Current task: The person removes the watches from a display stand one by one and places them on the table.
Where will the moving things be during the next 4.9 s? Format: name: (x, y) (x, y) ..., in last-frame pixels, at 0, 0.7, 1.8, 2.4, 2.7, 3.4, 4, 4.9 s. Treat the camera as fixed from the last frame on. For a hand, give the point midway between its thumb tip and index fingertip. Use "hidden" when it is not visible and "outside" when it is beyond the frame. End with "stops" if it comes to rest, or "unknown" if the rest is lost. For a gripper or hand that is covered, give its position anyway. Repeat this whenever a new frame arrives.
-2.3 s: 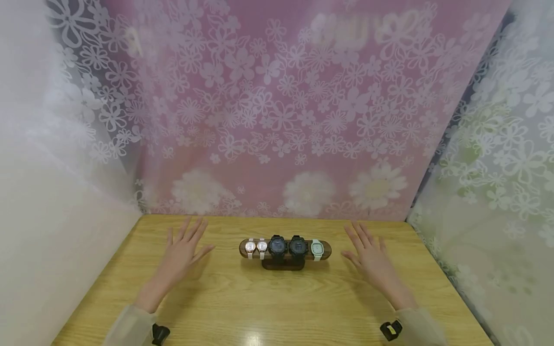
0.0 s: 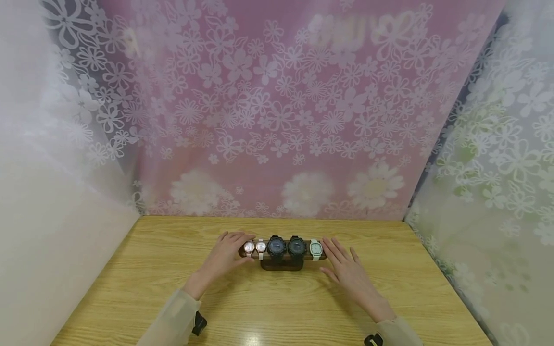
rose gold watch with pale strap: (248, 248) (235, 249) (246, 277) (255, 294) (258, 297) (259, 298) (254, 300) (254, 300)
left hand: (260, 247) (244, 248) (257, 277) (263, 294) (267, 298) (269, 298) (263, 278) (259, 251)

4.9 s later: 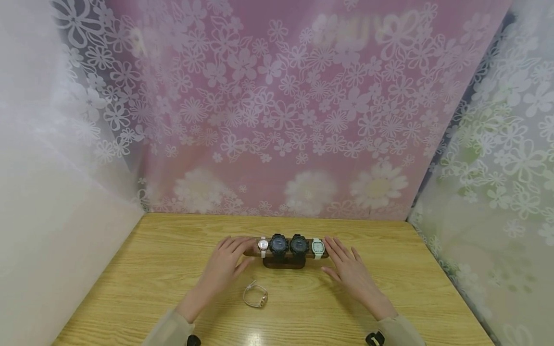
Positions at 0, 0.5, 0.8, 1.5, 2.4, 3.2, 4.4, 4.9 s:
round watch with white strap: (263, 245) (263, 245) (264, 245) (263, 245) (254, 245) (250, 245) (249, 246) (238, 243)
left hand: (262, 249) (272, 241) (274, 245) (275, 246) (264, 247) (262, 247) (261, 246) (249, 244)

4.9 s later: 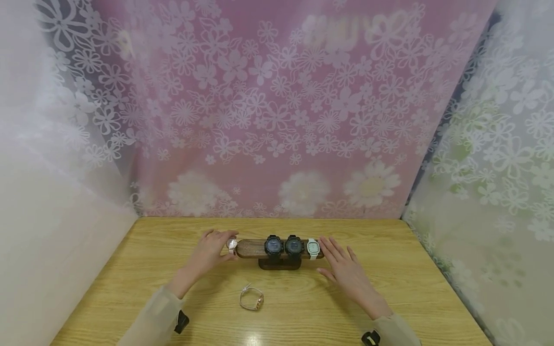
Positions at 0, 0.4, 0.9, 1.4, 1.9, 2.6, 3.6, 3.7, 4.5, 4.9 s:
round watch with white strap: (232, 245) (227, 248) (229, 263) (225, 281) (222, 289) stops
left hand: (243, 246) (238, 250) (238, 263) (234, 280) (230, 288) (233, 292) (238, 267) (238, 265) (271, 240) (283, 243)

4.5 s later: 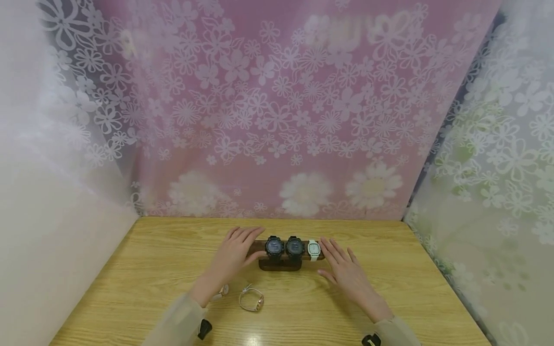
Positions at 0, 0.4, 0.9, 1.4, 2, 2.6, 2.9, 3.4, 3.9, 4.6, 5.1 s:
black digital sports watch: (274, 247) (274, 247) (276, 247) (272, 248) (263, 248) (258, 248) (255, 247) (247, 248) (231, 247) (219, 245) (208, 244)
left hand: (271, 241) (284, 244) (287, 248) (284, 248) (275, 248) (269, 248) (267, 248) (260, 248) (243, 245) (233, 244) (222, 244)

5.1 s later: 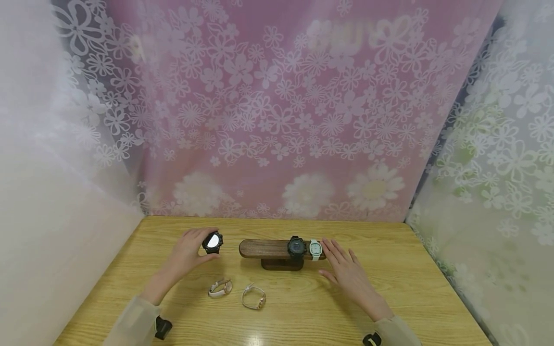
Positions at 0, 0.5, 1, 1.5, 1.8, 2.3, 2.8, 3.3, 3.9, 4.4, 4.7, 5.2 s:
black digital sports watch: (212, 242) (201, 248) (192, 264) (186, 275) (186, 278) (187, 281) (189, 283) (187, 283) stops
left hand: (226, 243) (215, 247) (204, 263) (198, 275) (199, 279) (200, 283) (201, 285) (206, 278) (210, 257) (231, 242) (249, 242) (268, 251)

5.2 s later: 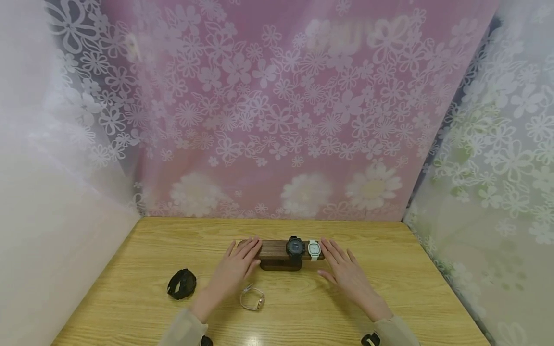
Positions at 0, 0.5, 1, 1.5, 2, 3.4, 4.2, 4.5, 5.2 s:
mint green digital watch: (314, 249) (314, 249) (314, 249) (315, 249) (315, 249) (321, 250) (335, 254) (334, 258) (322, 280)
right hand: (324, 257) (325, 255) (323, 239) (316, 247) (316, 249) (320, 249) (335, 252) (334, 257) (323, 280)

